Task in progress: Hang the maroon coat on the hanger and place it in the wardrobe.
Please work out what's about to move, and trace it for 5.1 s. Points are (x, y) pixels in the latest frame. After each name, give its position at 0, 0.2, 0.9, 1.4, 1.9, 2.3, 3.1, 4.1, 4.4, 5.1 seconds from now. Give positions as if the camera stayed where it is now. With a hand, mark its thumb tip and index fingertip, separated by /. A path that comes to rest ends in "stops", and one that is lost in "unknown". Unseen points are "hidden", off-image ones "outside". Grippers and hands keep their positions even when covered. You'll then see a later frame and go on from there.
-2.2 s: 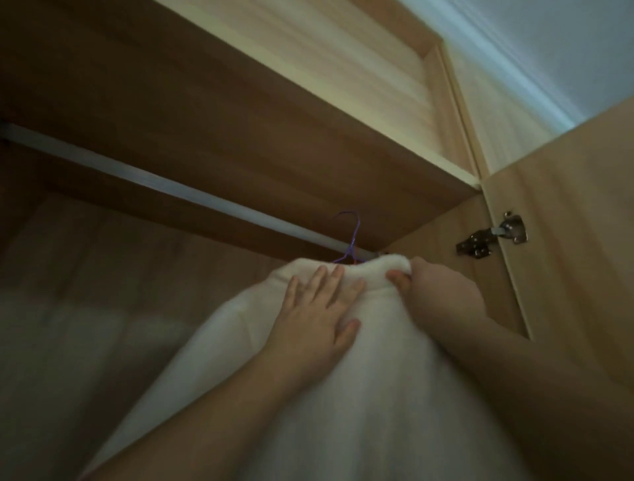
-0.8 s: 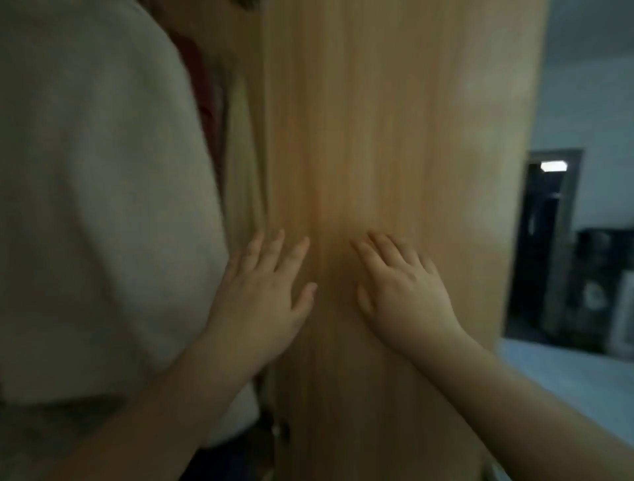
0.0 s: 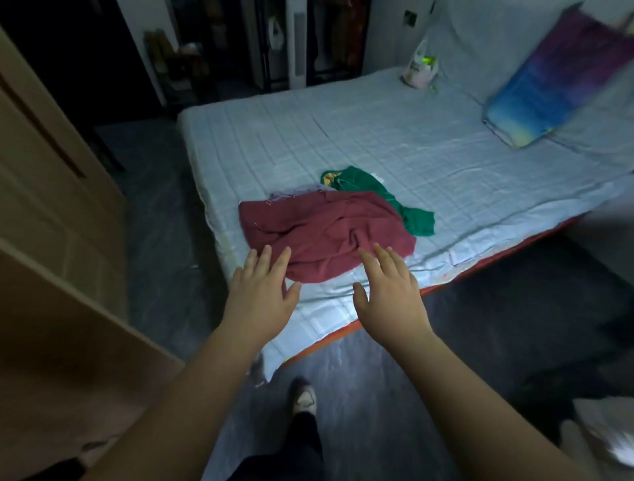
maroon coat: (325, 233) (325, 233) (325, 233) (334, 236) (338, 263) (336, 257) (317, 224) (347, 190) (354, 170) (323, 199)
teal hanger: hidden hidden (363, 189) (363, 189) (363, 189) (376, 199) (371, 163) (372, 74) (388, 61) (337, 119)
left hand: (296, 282)/(284, 247) (313, 255)/(303, 225) (306, 182)/(298, 168) (352, 176)/(347, 168) (374, 204)/(373, 193) (371, 194)/(373, 191) (369, 187)/(367, 178) (368, 105)/(353, 90) (380, 70)/(373, 73) (352, 115)/(341, 124)
right hand: (357, 286)/(364, 251) (357, 261)/(362, 233) (345, 187)/(346, 175) (377, 188)/(380, 182) (380, 210)/(388, 210) (382, 206)/(383, 202) (373, 182)/(373, 181) (365, 78)/(363, 79) (408, 56)/(399, 58) (363, 115)/(360, 111)

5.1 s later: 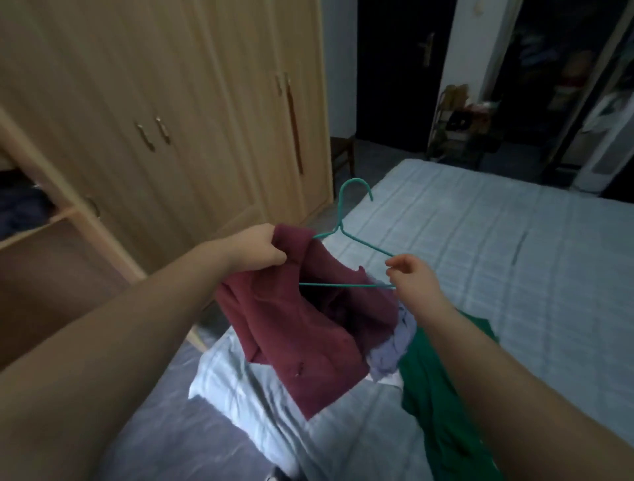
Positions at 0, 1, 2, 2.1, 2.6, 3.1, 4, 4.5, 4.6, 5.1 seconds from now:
maroon coat: (302, 317) (241, 373) (298, 279) (313, 264) (414, 258) (422, 234) (450, 233) (455, 256) (460, 264) (451, 276)
teal hanger: (342, 253) (245, 351) (355, 207) (376, 178) (463, 112) (500, 85) (546, 53) (517, 93) (513, 102) (495, 140)
left hand: (280, 260)/(285, 260) (191, 351)/(197, 347) (289, 204)/(293, 193) (304, 172)/(306, 163) (371, 82)/(390, 59) (405, 71)/(419, 55) (458, 60)/(463, 49) (429, 63)/(433, 60) (429, 85)/(425, 101) (456, 145)/(471, 129)
right hand: (391, 272)/(385, 264) (240, 354)/(240, 340) (390, 210)/(403, 203) (415, 184)/(430, 179) (577, 197)/(586, 151) outside (604, 84)/outside (553, 111)/(566, 110) (555, 115)/(564, 113) (539, 152)/(538, 143)

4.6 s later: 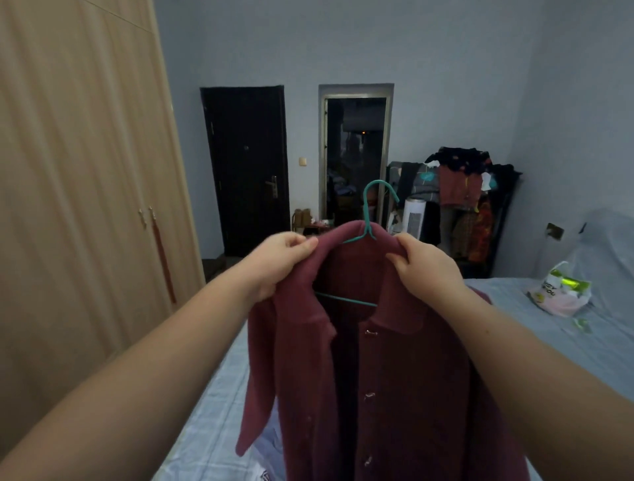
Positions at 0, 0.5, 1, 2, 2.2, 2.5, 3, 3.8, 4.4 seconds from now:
maroon coat: (371, 362) (370, 375) (380, 370) (157, 421) outside hidden hidden hidden hidden
teal hanger: (362, 243) (362, 266) (385, 249) (74, 287) outside hidden hidden hidden hidden
left hand: (314, 240)/(313, 249) (342, 276)/(346, 264) (378, 259)/(371, 228) (31, 342)/(37, 303) outside unknown
right hand: (388, 252)/(391, 250) (388, 273)/(385, 268) (402, 261)/(403, 231) (173, 282)/(191, 281) outside outside unknown

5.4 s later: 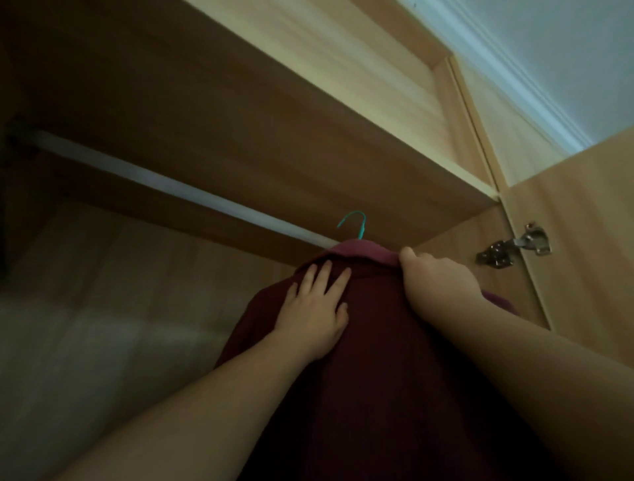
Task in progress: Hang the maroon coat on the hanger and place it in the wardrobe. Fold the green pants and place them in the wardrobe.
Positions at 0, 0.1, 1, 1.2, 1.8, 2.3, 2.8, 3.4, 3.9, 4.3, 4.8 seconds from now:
maroon coat: (376, 367) (373, 354) (358, 406) (382, 456) hidden hidden hidden hidden hidden hidden hidden
teal hanger: (361, 228) (362, 230) (341, 254) (342, 255) hidden hidden hidden hidden hidden hidden hidden
left hand: (345, 303)/(346, 266) (345, 296)/(344, 263) (337, 318)/(334, 279) (365, 370)/(356, 312) unknown
right hand: (411, 262)/(405, 258) (403, 262)/(399, 259) (361, 295)/(363, 266) (384, 362)/(384, 318) unknown

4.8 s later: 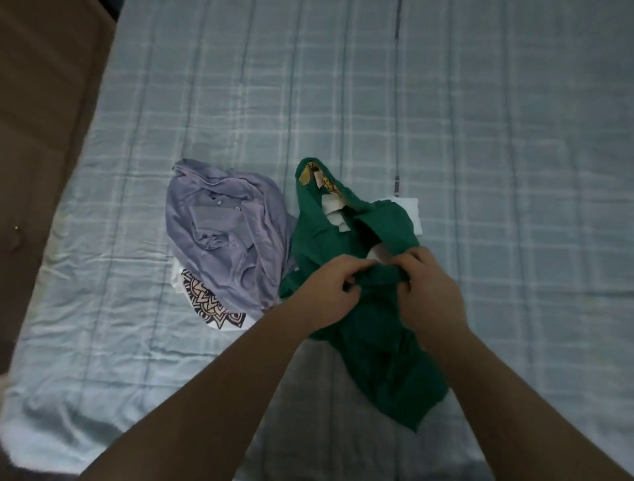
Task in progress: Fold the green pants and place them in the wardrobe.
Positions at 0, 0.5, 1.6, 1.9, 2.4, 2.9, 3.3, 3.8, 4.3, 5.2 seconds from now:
green pants: (367, 303) (400, 331) outside hidden hidden hidden hidden hidden hidden hidden
left hand: (352, 288)/(369, 262) (362, 321)/(397, 286) outside unknown
right hand: (404, 280)/(391, 266) (512, 440)/(502, 417) unknown

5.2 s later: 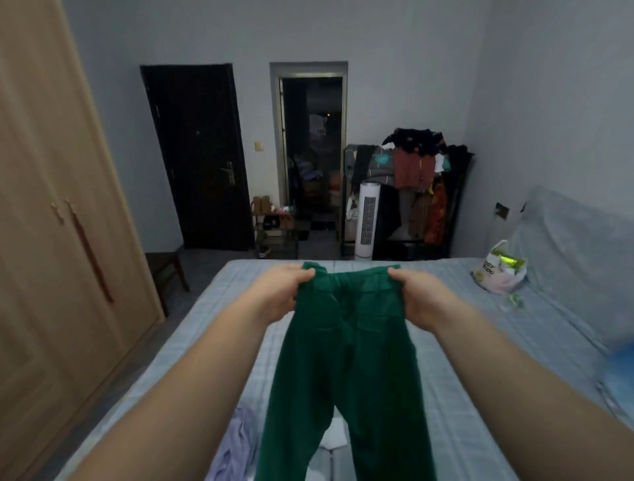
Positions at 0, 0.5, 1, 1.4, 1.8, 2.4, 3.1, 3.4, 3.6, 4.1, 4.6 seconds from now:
green pants: (347, 372) (338, 403) (352, 406) (402, 470) outside outside (412, 463) (399, 475) outside outside outside
left hand: (313, 274)/(322, 279) (363, 332)/(358, 311) (327, 321)/(348, 313) (338, 363)/(360, 346) (331, 403)/(350, 395) outside/(357, 470) (370, 375)/(367, 376) (363, 395)/(358, 395) (359, 405)/(351, 399) outside outside
right hand: (386, 274)/(372, 281) (379, 304)/(341, 310) (379, 333)/(377, 308) (421, 382)/(381, 374) (482, 402)/(462, 381) outside/(600, 476) (426, 381)/(429, 377) (408, 402)/(410, 401) (415, 412)/(418, 405) outside outside

